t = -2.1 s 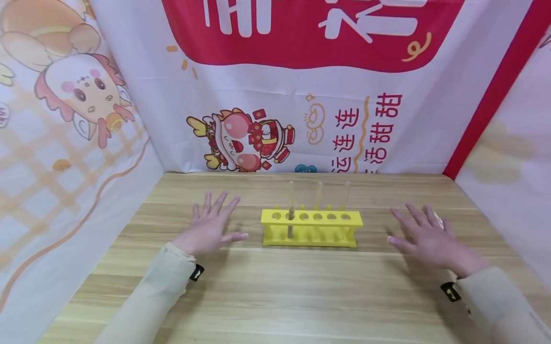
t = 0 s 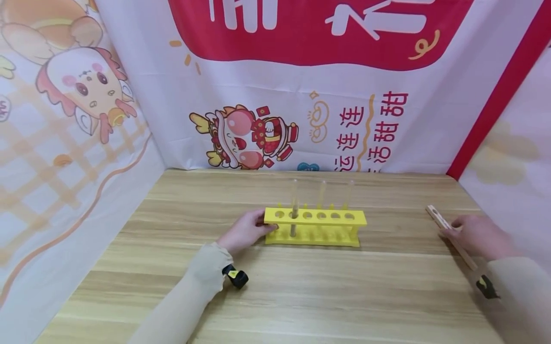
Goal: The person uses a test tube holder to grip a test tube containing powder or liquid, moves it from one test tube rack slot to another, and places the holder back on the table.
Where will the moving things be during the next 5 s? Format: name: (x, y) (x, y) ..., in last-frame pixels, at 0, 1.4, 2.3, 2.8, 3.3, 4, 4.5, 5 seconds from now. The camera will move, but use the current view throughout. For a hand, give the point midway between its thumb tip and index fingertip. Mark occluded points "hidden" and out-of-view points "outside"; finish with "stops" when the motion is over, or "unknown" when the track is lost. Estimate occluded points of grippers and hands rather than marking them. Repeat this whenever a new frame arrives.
wooden test tube holder: (447, 228) (451, 217) (427, 198) (402, 192) (377, 189) (336, 186) (327, 189) (323, 189)
right hand: (440, 232) (448, 224) (426, 204) (402, 198) (376, 194) (336, 191) (328, 192) (325, 192)

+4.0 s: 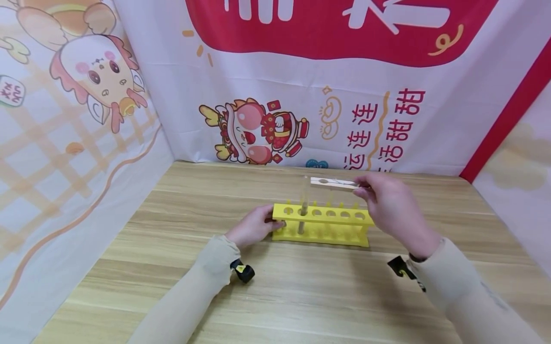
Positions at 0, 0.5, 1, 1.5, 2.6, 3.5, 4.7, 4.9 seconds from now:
wooden test tube holder: (350, 184) (340, 188) (336, 188) (334, 189) (329, 203) (325, 209) stops
right hand: (349, 190) (340, 190) (337, 190) (335, 192) (329, 205) (325, 211) stops

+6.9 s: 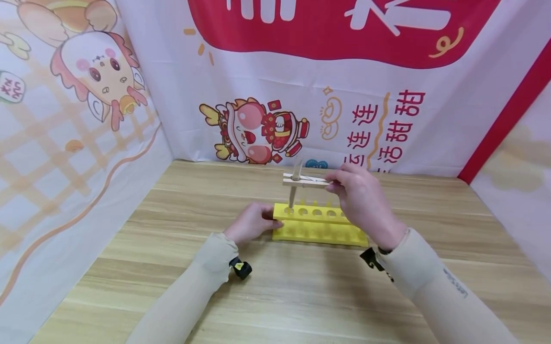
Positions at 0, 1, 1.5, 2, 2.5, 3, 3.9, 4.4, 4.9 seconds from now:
wooden test tube holder: (322, 182) (316, 192) (315, 196) (314, 199) (313, 202) (312, 206) (311, 208) (312, 207) (314, 200)
glass test tube with brownish powder: (295, 180) (292, 188) (290, 192) (291, 197) (289, 200) (289, 203) stops
right hand: (321, 185) (316, 194) (313, 197) (313, 200) (312, 204) (310, 208) (310, 210) (311, 208) (312, 202)

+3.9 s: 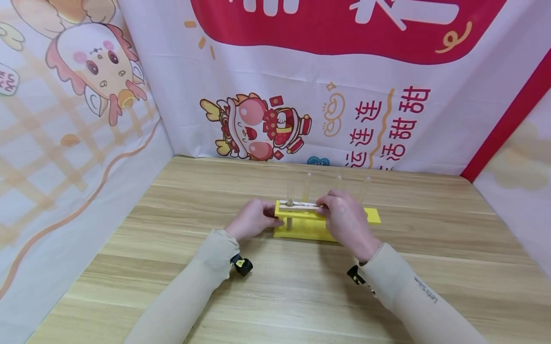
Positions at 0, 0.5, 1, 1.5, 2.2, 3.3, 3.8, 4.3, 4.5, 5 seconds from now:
wooden test tube holder: (313, 206) (315, 205) (317, 198) (322, 185) (366, 156) (445, 183) (455, 208) (452, 219) (450, 222) (452, 224)
right hand: (312, 208) (314, 206) (315, 200) (321, 186) (366, 161) (438, 188) (451, 215) (454, 228) (454, 230) (449, 232)

